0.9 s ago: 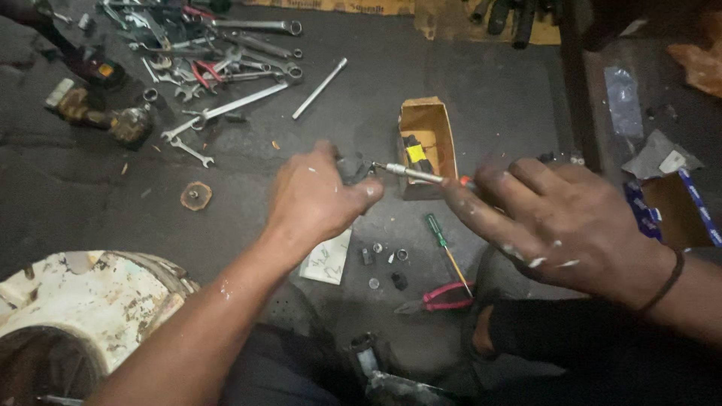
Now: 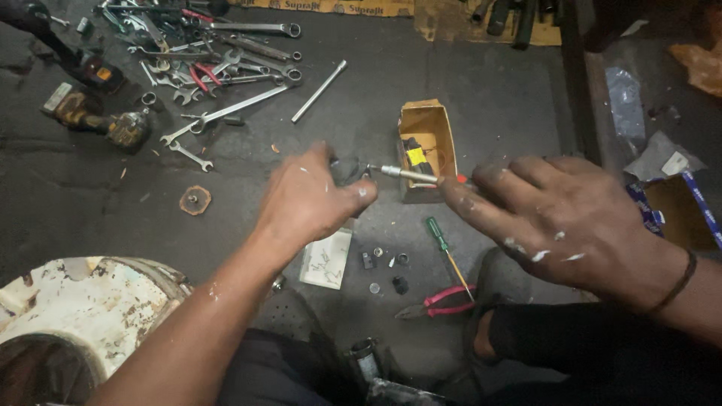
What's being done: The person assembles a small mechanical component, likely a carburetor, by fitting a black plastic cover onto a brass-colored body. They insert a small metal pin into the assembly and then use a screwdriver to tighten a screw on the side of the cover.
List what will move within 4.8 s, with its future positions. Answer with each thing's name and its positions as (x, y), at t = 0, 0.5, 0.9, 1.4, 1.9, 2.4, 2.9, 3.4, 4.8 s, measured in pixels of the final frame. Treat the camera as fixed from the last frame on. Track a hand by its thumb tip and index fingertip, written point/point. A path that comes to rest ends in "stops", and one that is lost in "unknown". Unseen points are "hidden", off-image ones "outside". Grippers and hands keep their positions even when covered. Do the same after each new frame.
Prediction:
small dark gray mechanical component: (346, 169) (345, 155) (349, 164) (343, 145) (344, 152) (354, 155) (330, 123) (342, 138) (294, 140)
screwdriver with black and red handle: (458, 180) (462, 187) (457, 190) (463, 177) (461, 177) (477, 194) (469, 160) (460, 146) (403, 272)
left hand: (368, 190)/(326, 163) (371, 170)/(323, 135) (369, 183)/(326, 156) (370, 157)/(319, 123) (371, 162)/(325, 137) (377, 165)/(333, 134) (369, 131)/(316, 100) (330, 108)/(352, 125) (266, 102)/(306, 129)
right hand: (483, 211)/(453, 182) (477, 190)/(471, 180) (478, 219)/(457, 191) (470, 191)/(465, 160) (477, 211)/(450, 173) (484, 211)/(466, 183) (494, 157)/(459, 159) (472, 161)/(456, 140) (371, 263)/(393, 278)

